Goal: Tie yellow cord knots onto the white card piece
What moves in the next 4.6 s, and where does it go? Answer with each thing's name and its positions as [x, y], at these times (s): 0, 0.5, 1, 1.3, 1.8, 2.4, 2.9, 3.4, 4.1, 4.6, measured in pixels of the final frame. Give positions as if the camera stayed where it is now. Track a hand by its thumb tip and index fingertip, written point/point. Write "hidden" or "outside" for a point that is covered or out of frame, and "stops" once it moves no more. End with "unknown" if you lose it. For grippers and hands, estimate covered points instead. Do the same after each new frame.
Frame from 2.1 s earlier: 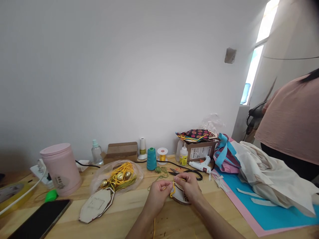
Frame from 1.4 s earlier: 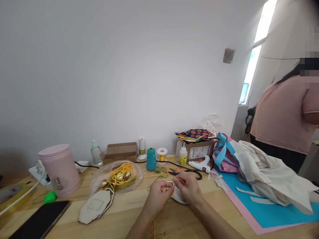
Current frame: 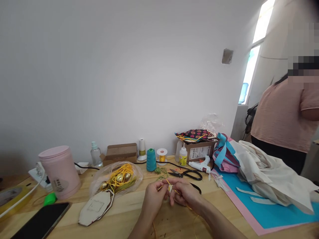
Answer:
left hand: [168, 183]/[170, 192] [170, 181]/[173, 187] [170, 182]/[173, 184] [170, 183]/[174, 183] [170, 183]/[173, 188] [168, 182]/[169, 181] [169, 183]/[167, 179] [169, 182]/[167, 178] [168, 183]/[168, 178] [170, 184]/[171, 184]
right hand: [175, 189]/[163, 181] [167, 187]/[162, 178] [171, 185]/[166, 187] [172, 184]/[168, 185] [173, 184]/[167, 185] [173, 186]/[168, 186] [171, 185]/[164, 183] [170, 183]/[166, 187] [169, 185]/[169, 189] [172, 184]/[170, 186]

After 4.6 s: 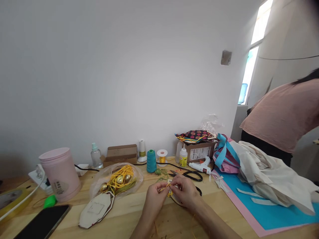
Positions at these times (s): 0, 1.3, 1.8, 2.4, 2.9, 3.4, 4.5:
right hand: [172, 185]/[170, 187] [181, 171]/[182, 162] [179, 175]/[181, 158] [176, 181]/[171, 183] [181, 172]/[178, 174] [173, 183]/[168, 178] [176, 182]/[173, 186]

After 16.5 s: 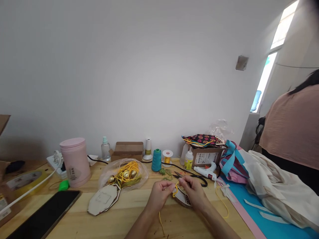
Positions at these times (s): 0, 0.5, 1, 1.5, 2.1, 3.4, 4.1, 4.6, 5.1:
white fan-shaped card piece: [182, 197] [181, 195] [180, 192] [181, 196] [180, 196] [182, 196] [178, 190] [178, 196] [181, 197]
left hand: [176, 184]/[178, 185] [175, 184]/[177, 186] [176, 184]/[178, 188] [176, 183]/[177, 186] [175, 184]/[175, 183] [173, 184]/[171, 180] [172, 184]/[172, 179] [172, 184]/[172, 179] [175, 187]/[176, 186]
right hand: [181, 179]/[180, 187] [183, 182]/[175, 178] [176, 188]/[172, 183] [178, 185]/[175, 187] [177, 186]/[174, 187] [208, 174]/[212, 182] [174, 193]/[173, 184] [174, 189]/[175, 192] [177, 185]/[176, 187]

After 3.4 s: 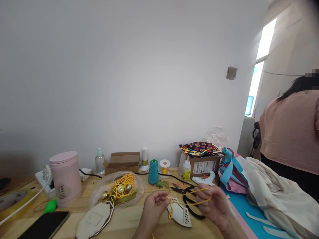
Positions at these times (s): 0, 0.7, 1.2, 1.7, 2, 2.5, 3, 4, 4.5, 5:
white fan-shaped card piece: [179, 213] [176, 206] [176, 213] [179, 214] [178, 215] [180, 214] [180, 212] stops
left hand: [170, 200]/[168, 195] [169, 199]/[170, 194] [169, 199]/[169, 194] [173, 203]/[173, 201] [173, 201]/[173, 201] [174, 204]/[174, 205] [173, 201]/[173, 200] [174, 203]/[174, 203] [173, 199]/[176, 200] [171, 198]/[173, 201]
right hand: [205, 188]/[210, 196] [171, 209]/[171, 199] [171, 205]/[172, 209] [174, 200]/[173, 202] [175, 201]/[172, 204] [175, 198]/[174, 202] [182, 189]/[180, 193] [174, 198]/[171, 202] [175, 197]/[172, 200] [176, 196]/[172, 199]

